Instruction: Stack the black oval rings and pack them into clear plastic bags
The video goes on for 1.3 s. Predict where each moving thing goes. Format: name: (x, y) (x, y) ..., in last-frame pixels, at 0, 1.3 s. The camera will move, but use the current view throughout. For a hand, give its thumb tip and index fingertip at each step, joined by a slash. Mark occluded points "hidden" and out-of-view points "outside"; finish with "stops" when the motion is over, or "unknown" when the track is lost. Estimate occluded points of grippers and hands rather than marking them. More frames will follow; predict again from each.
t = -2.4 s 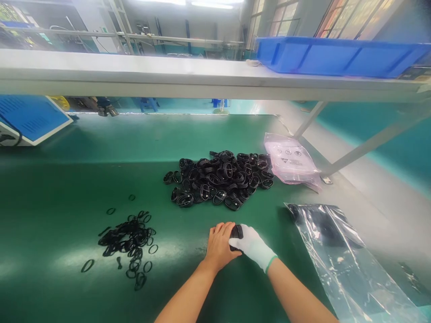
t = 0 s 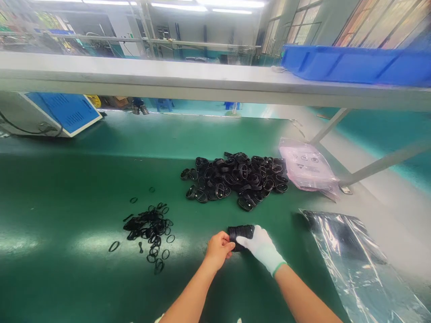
left hand: (234, 246)/(230, 245) (234, 258)/(232, 233)
right hand: (241, 238)/(249, 233) (234, 248)/(256, 228)

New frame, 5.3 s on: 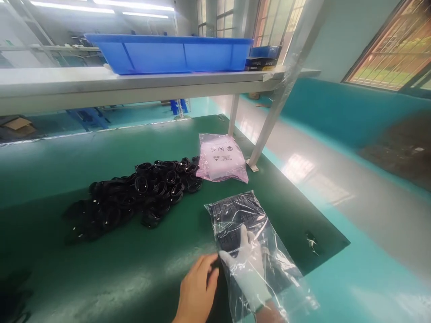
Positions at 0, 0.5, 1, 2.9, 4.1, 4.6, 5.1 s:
stack of black oval rings: (232, 240) (231, 236) (231, 221) (221, 219) hidden (222, 226) (222, 226)
clear plastic bag: (255, 256) (251, 251) (248, 245) (238, 245) (239, 248) (244, 254) (244, 254)
right hand: (227, 292)/(231, 269) (221, 288)/(226, 273) (233, 248)/(233, 237) (212, 244)/(208, 226) unknown

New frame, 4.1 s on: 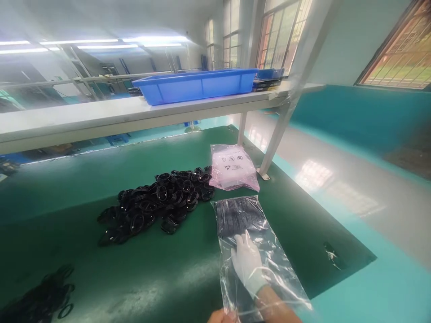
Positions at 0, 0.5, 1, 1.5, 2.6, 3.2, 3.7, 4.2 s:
clear plastic bag: (255, 256) (281, 252) stops
large pile of black oval rings: (158, 203) (158, 203) (158, 203) (158, 203) (158, 203) (159, 206) (164, 212) (152, 226)

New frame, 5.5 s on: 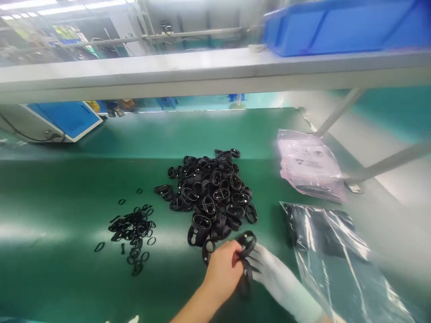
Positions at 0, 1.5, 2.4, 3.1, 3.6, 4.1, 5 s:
stack of black oval rings: (246, 244) (260, 291) (238, 290) (240, 277) (240, 275) (240, 276) (234, 274)
black oval ring: hidden hidden (207, 258) (207, 258) (207, 258) (216, 274) hidden
left hand: (236, 260)/(242, 254) (230, 282)/(238, 256) (216, 311)/(224, 290) (242, 306)/(236, 263) (240, 298)/(234, 258) (217, 274)/(214, 277) (228, 269)/(226, 276)
right hand: (263, 248)/(250, 243) (270, 293)/(248, 274) (240, 287)/(231, 277) (240, 282)/(239, 269) (237, 279)/(237, 259) (238, 279)/(240, 258) (232, 282)/(242, 256)

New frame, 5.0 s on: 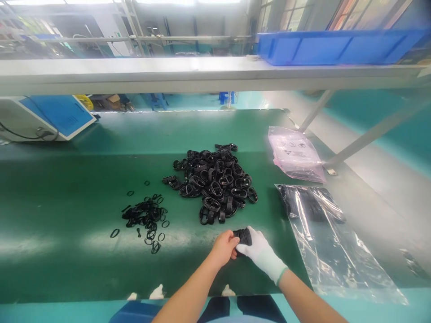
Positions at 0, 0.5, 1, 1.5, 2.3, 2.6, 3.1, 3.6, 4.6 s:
black oval ring: (222, 215) (220, 215) (229, 242) (225, 243) (225, 243) (224, 243) (230, 240) (227, 247) (225, 243)
left hand: (237, 237)/(236, 243) (215, 220)/(214, 220) (232, 240)/(226, 244) (224, 239)/(221, 243) (222, 264)/(223, 229) (219, 261)/(224, 229) (230, 252)/(229, 217) (218, 235)/(230, 226) (220, 237)/(222, 240)
right hand: (241, 246)/(247, 228) (241, 245)/(248, 228) (241, 244)/(248, 227) (241, 245)/(247, 229) (241, 245)/(253, 227) (244, 237)/(255, 226) (233, 233)/(226, 223) (229, 257)/(220, 245) (224, 254)/(219, 239)

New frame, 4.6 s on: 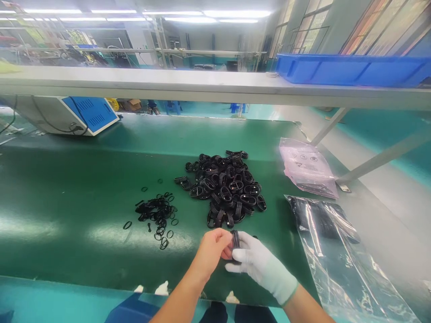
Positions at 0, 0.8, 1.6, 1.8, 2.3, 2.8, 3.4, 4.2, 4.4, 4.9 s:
stack of black oval rings: hidden (251, 241) (247, 248) (245, 247) (244, 247) (246, 249) (245, 248) (240, 246) stops
black oval ring: (220, 218) (220, 218) (220, 218) (220, 218) (222, 216) (220, 245) (219, 239) (228, 247) hidden hidden
left hand: (231, 237)/(232, 240) (235, 270)/(238, 229) (240, 267)/(239, 234) (242, 270)/(240, 236) (219, 224)/(218, 225) (214, 245)/(211, 248) (222, 244)/(213, 234) (234, 267)/(231, 236) stops
right hand: (236, 253)/(231, 239) (238, 249)/(228, 237) (250, 245)/(253, 237) (245, 250)/(254, 238) (243, 251)/(254, 239) (243, 251)/(254, 240) (243, 250)/(253, 240) (242, 249)/(254, 237) (237, 250)/(260, 234) (239, 251)/(258, 234)

